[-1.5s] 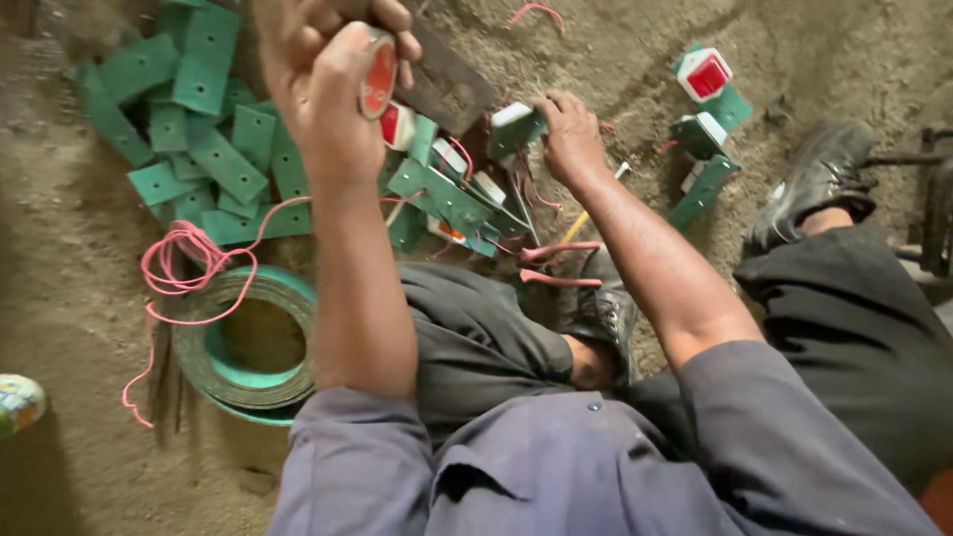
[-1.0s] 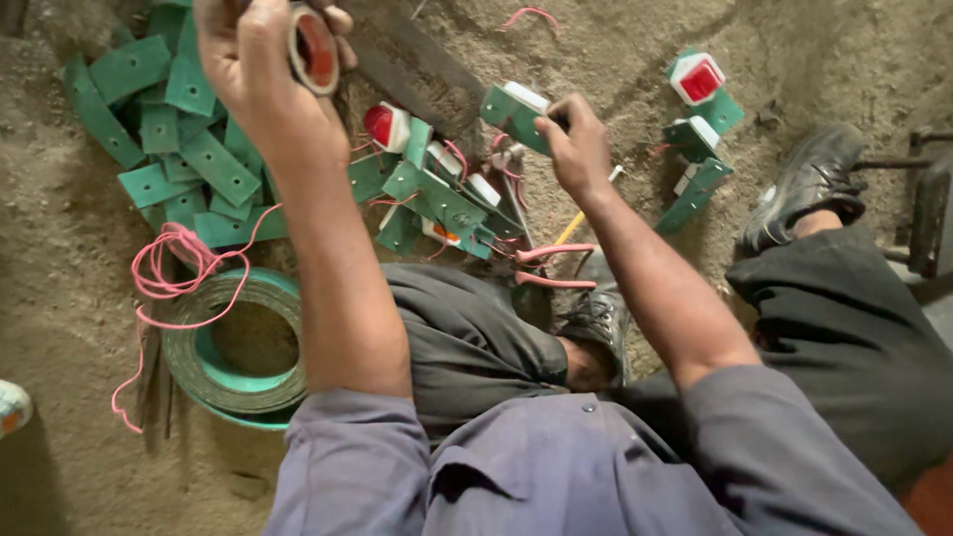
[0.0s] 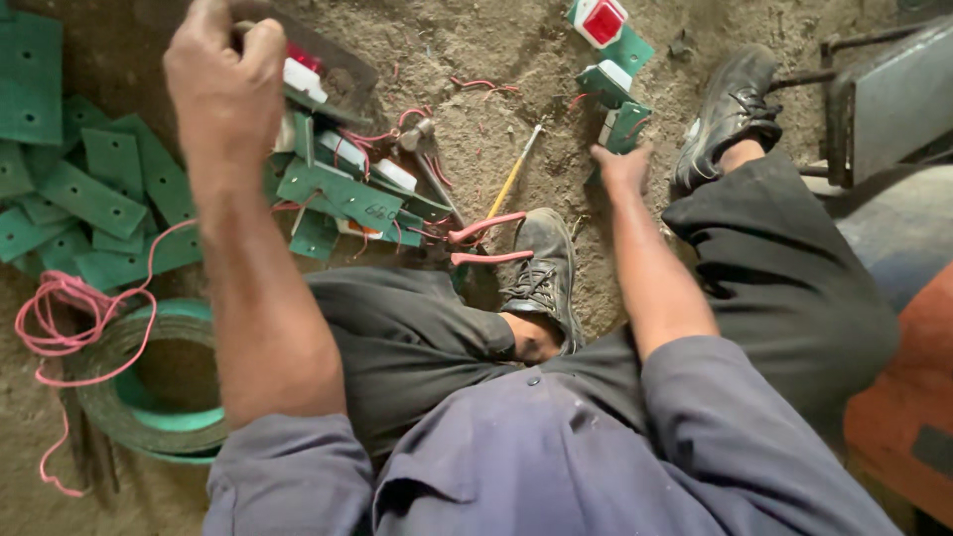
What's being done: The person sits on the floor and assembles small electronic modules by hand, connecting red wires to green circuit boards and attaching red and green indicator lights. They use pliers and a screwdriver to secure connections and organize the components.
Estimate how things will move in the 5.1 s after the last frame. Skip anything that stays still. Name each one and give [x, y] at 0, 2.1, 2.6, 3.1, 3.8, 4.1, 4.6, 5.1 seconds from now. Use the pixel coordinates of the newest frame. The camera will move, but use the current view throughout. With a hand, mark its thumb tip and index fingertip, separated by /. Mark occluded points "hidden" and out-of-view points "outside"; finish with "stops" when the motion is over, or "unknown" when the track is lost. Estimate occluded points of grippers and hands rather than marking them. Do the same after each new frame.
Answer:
red indicator light on green plate: [621, 134] [529, 129] [516, 195] [483, 167] [482, 190] [474, 174] [467, 161] [472, 161]
left hand: [253, 34]/[252, 14] [418, 22]/[408, 9] unknown

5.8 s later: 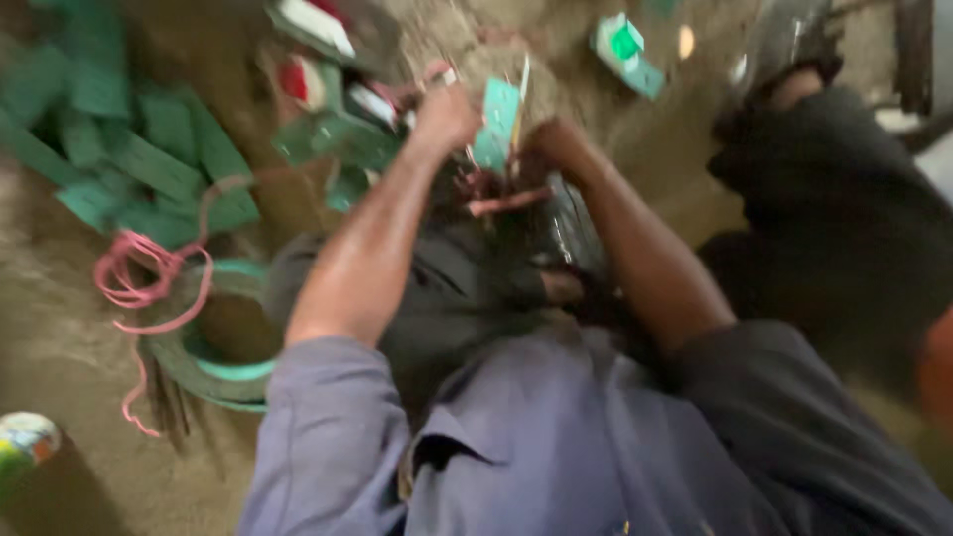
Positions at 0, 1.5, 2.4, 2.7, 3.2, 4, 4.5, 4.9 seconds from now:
red indicator light on green plate: [496, 124] [493, 103] [500, 100] [499, 97] [498, 100] [500, 95] stops
left hand: [484, 116]/[468, 112] [512, 142]/[516, 133] [510, 138]/[517, 128] [506, 132]/[518, 127] [512, 135]/[520, 125] [506, 128]/[520, 123] [507, 130]/[519, 126] [510, 126]/[527, 120]
right hand: [521, 165]/[514, 159] [517, 135]/[511, 132] [523, 128]/[517, 137] [524, 131]/[522, 123] [523, 129]/[517, 138] [520, 131]/[526, 135] [514, 129]/[522, 127] [525, 138]/[528, 122]

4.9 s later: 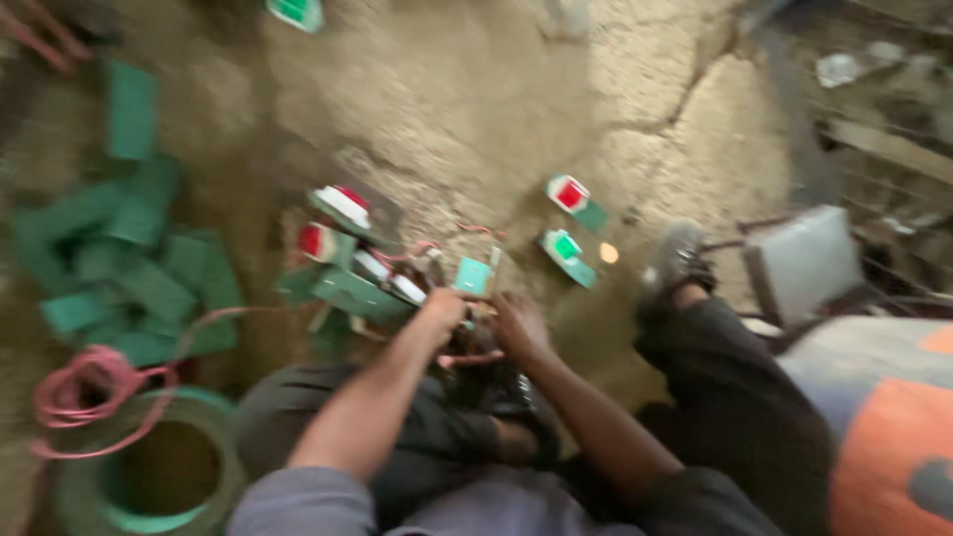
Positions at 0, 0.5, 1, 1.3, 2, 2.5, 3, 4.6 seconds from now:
red indicator light on green plate: [471, 278] [471, 280] [471, 280] [471, 282] [475, 281] [471, 290] [467, 283] [474, 298]
left hand: [474, 303]/[488, 300] [474, 303]/[489, 301] [478, 308]/[487, 302] [469, 307]/[485, 304] [483, 315]/[489, 303] [486, 331]/[482, 329] [471, 311]/[466, 316] [462, 279]/[441, 275]
right hand: [487, 315]/[490, 302] [485, 314]/[490, 312] [481, 318]/[486, 317] [486, 313]/[492, 310] [484, 310]/[479, 311] [492, 292]/[485, 305] [481, 302]/[484, 316] [480, 314]/[473, 323]

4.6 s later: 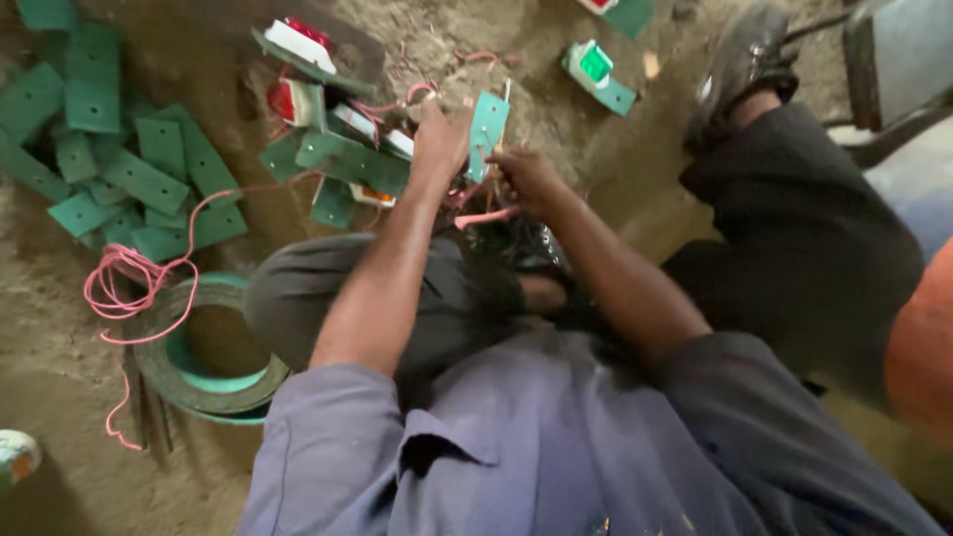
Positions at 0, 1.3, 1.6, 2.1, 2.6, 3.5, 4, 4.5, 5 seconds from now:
roll of tape with red-orange core: hidden [630, 356] [596, 278] [564, 205] [545, 164] [525, 163] stops
left hand: [468, 112]/[446, 112] [615, 359]/[635, 279] outside/[731, 502] [689, 521]/[734, 501] [571, 179]/[559, 147] [531, 160]/[529, 154] [534, 166]/[531, 150] [529, 175]/[530, 155] [534, 161]/[537, 161]
right hand: [494, 151]/[488, 163] [503, 162]/[501, 161] [509, 166]/[504, 170] [508, 169]/[506, 164] [528, 148]/[519, 144] [537, 144]/[535, 136] [538, 153]/[535, 151] [537, 156]/[535, 156] [543, 152]/[542, 148]

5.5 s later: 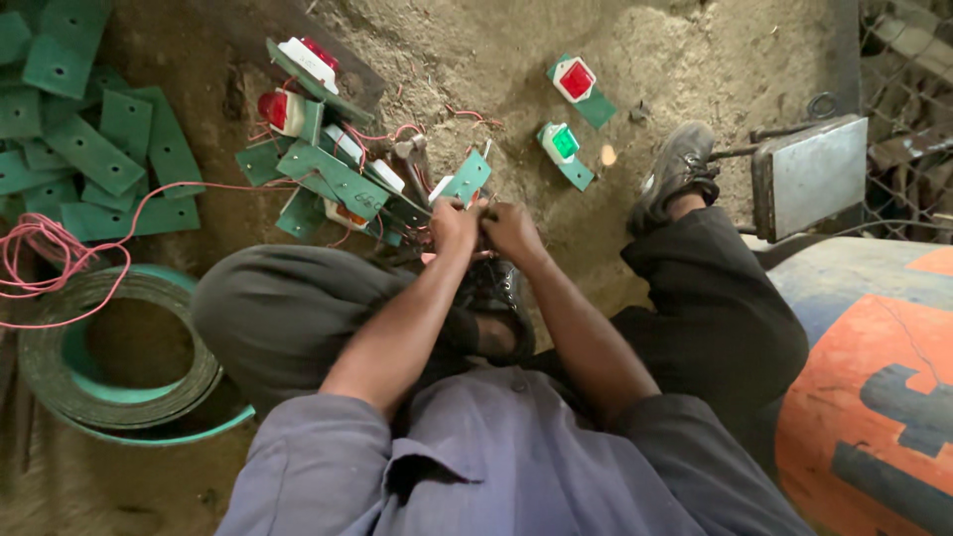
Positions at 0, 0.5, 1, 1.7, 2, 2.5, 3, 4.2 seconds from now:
roll of tape with red-orange core: [476, 211] [486, 228] [481, 203] [478, 220] [478, 221] [476, 222] hidden hidden
left hand: [485, 200]/[464, 205] [481, 209]/[487, 206] [477, 183]/[483, 194] [482, 216]/[491, 216] [473, 206]/[480, 214] [477, 198]/[485, 213] [469, 178]/[472, 183] [476, 193]/[477, 205]
right hand: [483, 219]/[483, 213] [481, 215]/[484, 214] [497, 211]/[500, 209] [493, 211]/[497, 222] [496, 209]/[504, 207] [478, 213]/[480, 208] [483, 213]/[480, 205] [476, 223]/[476, 219]

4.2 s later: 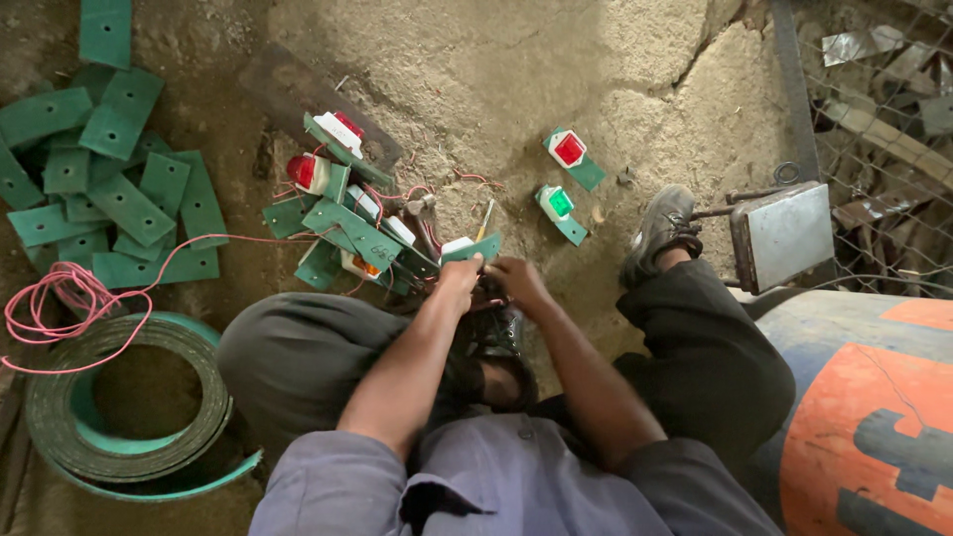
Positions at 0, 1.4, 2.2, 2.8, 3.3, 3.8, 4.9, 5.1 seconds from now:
red indicator light on green plate: [469, 250] [472, 250] [469, 239] [469, 239] [467, 234] [467, 235] [465, 228] [465, 228]
left hand: [485, 245]/[486, 256] [494, 286]/[484, 285] [484, 259]/[487, 272] [482, 266]/[489, 268] [478, 266]/[491, 260] [478, 263]/[481, 269] [488, 241]/[487, 255] [482, 238]/[472, 248]
right hand: [486, 273]/[485, 269] [474, 262]/[475, 265] [472, 246]/[476, 257] [472, 249]/[482, 261] [468, 244]/[476, 253] [471, 242]/[475, 251] [470, 243]/[470, 242] [466, 237]/[461, 239]

